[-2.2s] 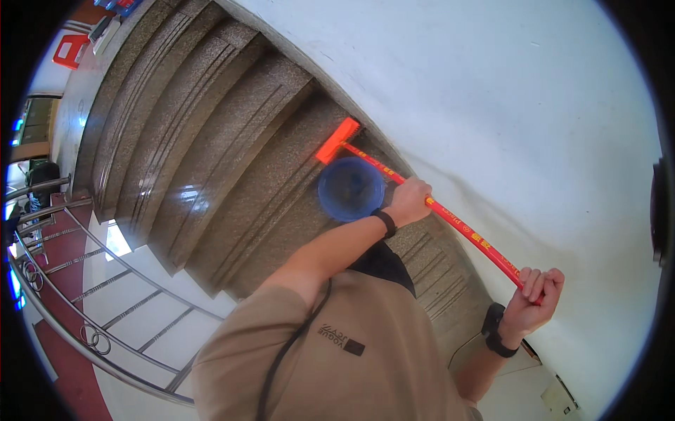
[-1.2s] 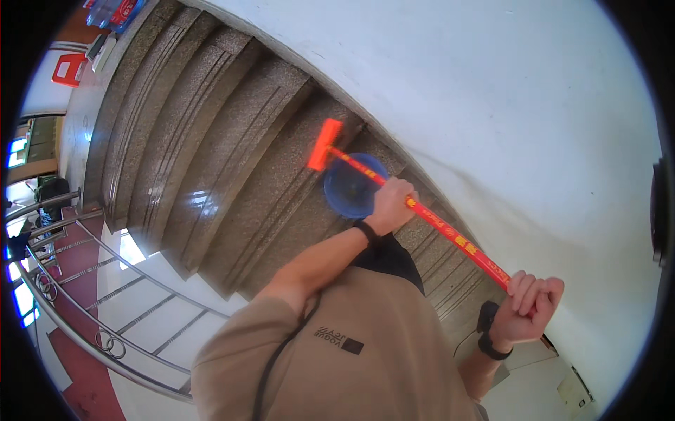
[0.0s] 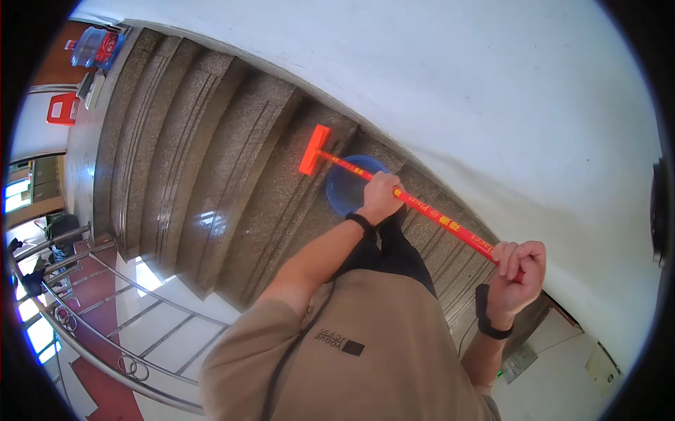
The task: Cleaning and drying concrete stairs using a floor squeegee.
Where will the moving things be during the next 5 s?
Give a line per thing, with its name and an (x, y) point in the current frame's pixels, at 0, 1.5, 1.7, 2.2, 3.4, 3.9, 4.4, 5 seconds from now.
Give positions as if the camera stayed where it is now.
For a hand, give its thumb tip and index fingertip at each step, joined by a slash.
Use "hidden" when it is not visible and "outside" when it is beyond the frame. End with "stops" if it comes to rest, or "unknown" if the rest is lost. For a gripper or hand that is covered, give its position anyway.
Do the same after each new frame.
orange floor squeegee brush with long red handle: (362, 173) (364, 178) (382, 183) (363, 186) (370, 201) (369, 209) (387, 254) (380, 255)
left hand: (399, 190)/(395, 192) (397, 203)/(394, 204) (411, 211)/(409, 210) (391, 209)/(388, 209) (393, 223)/(387, 223) (388, 223)/(385, 222) (384, 246)/(393, 246) (389, 261)/(392, 269)
right hand: (526, 254)/(523, 254) (500, 291)/(502, 285) (512, 307)/(514, 301) (489, 308)/(491, 302) (473, 329)/(473, 324) (456, 319)/(451, 306) (421, 329)/(424, 309) (510, 418)/outside

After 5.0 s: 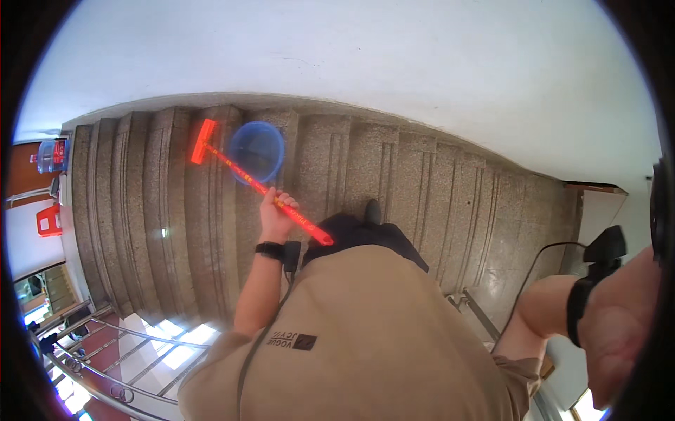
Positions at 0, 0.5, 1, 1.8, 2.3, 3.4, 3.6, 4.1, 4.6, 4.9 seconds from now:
orange floor squeegee brush with long red handle: (251, 182) (246, 187) (256, 196) (280, 184) (276, 173) (261, 160) (264, 161) (271, 165) (285, 168) (288, 165)
blue plastic basin: (256, 153) (256, 153) (256, 153) (256, 153) (256, 153) (256, 150) (267, 153) (337, 166) (383, 166) (378, 159)
left hand: (271, 187)/(277, 192) (271, 196)/(272, 201) (283, 209)/(288, 210) (322, 192)/(327, 196) (322, 180)/(332, 178) (330, 181)/(334, 196) (332, 180)/(335, 195) (336, 178)/(339, 190) (338, 178)/(343, 185) (344, 177)/(348, 184)

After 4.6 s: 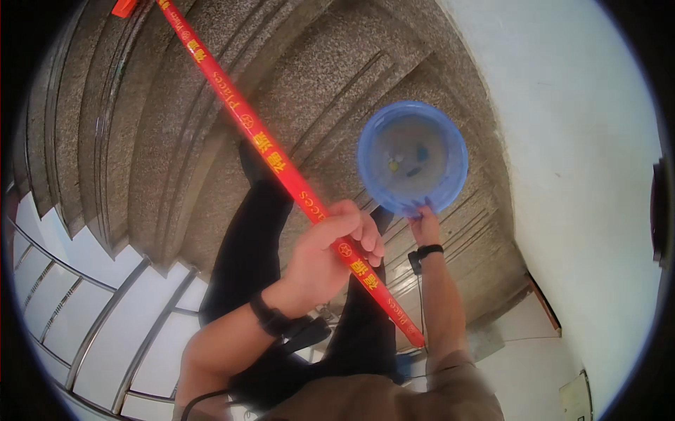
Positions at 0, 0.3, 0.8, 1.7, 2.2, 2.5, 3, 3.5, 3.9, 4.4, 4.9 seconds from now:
orange floor squeegee brush with long red handle: (225, 89) (236, 87) (247, 95) (330, 150) (435, 226) (448, 261) (450, 253) (460, 240) (354, 125) (309, 154) (311, 208)
blue plastic basin: (412, 159) (411, 140) (406, 140) (406, 146) stops
left hand: (351, 214)/(349, 235) (366, 216)/(363, 237) (373, 218)/(373, 234) (418, 246)/(423, 261) (389, 321)/(382, 304) (230, 283)/(223, 272) (214, 282)/(212, 275) (205, 270)/(207, 265) (205, 274)/(208, 269) (207, 279)/(211, 274) (212, 286)/(211, 279)
right hand: (418, 207)/(424, 195) (414, 185)/(420, 176) (405, 184)/(403, 179) (437, 356)/(434, 336) (445, 344)/(445, 342) (458, 347)/(461, 341) (471, 334)/(479, 318) (480, 353)/(489, 337) (480, 284)/(486, 255) (456, 280)/(457, 250) (442, 308)/(443, 286)

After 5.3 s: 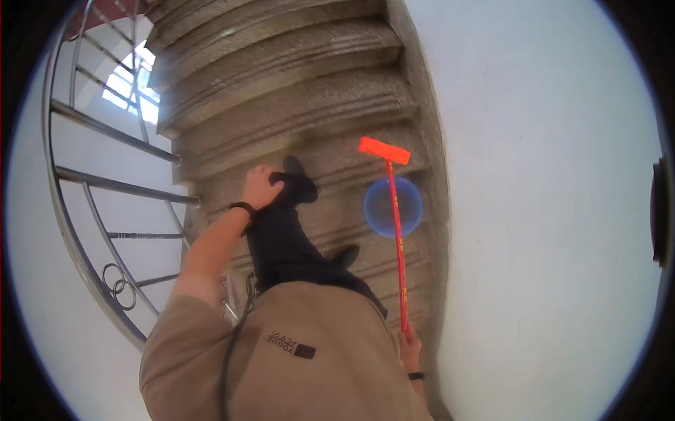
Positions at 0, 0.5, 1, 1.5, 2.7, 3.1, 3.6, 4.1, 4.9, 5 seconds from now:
orange floor squeegee brush with long red handle: (399, 234) (402, 270) (401, 267) (390, 221) (277, 172) (271, 182) (264, 196) (293, 196) (368, 279) (371, 280)
left hand: (280, 184)/(275, 172) (280, 187)/(274, 170) (290, 219)/(287, 212) (312, 244)/(312, 242) (308, 187)/(310, 193) (303, 206)/(306, 212) (300, 221)/(303, 227) (325, 238)/(325, 244) (274, 232)/(273, 239) (271, 235)/(271, 242)
right hand: (400, 332)/(407, 319) (401, 347)/(407, 337) (405, 336)/(410, 325) (398, 322)/(406, 307) (317, 297)/(322, 269) (324, 314)/(327, 289) (323, 326)/(326, 303) (327, 345)/(338, 319) (337, 380)/(352, 362) (339, 378)/(354, 361)

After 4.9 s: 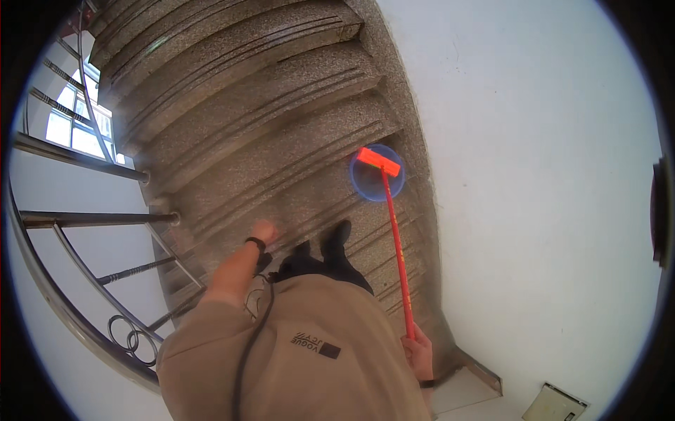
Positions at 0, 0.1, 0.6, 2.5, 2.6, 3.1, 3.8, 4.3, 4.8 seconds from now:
orange floor squeegee brush with long red handle: (397, 237) (399, 237) (393, 239) (261, 170) (252, 185) (226, 196) (209, 207) (281, 184) (281, 179)
left hand: (274, 223)/(275, 231) (272, 228)/(274, 235) (280, 228)/(281, 230) (286, 169)/(289, 176) (282, 186)/(285, 192) (254, 194)/(257, 197) (236, 203)/(242, 208) (311, 197)/(314, 205) (303, 191)/(303, 198)
right hand: (403, 340)/(408, 320) (405, 338)/(408, 318) (404, 322)/(410, 301) (346, 280)/(335, 247) (363, 287)/(352, 257) (345, 275)/(328, 248) (325, 277)/(311, 253) (383, 303)/(380, 280) (364, 299)/(367, 276)

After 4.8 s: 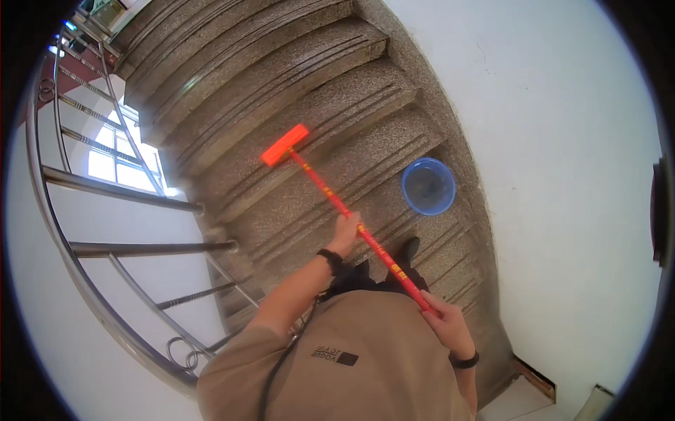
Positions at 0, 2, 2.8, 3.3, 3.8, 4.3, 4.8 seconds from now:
orange floor squeegee brush with long red handle: (337, 203) (443, 122) (331, 184) (301, 210) (257, 235) (198, 229) (191, 270)
left hand: (360, 212)/(360, 219) (437, 149)/(441, 152) (377, 197)/(369, 199) (343, 209)/(338, 216) (298, 229)/(292, 235) (239, 219)/(233, 221) (240, 245)/(237, 256)
right hand: (425, 312)/(427, 290) (538, 229)/(538, 235) (453, 318)/(457, 317) (429, 336)/(435, 332) (370, 344)/(377, 343) (253, 325)/(253, 327) (253, 384)/(255, 387)

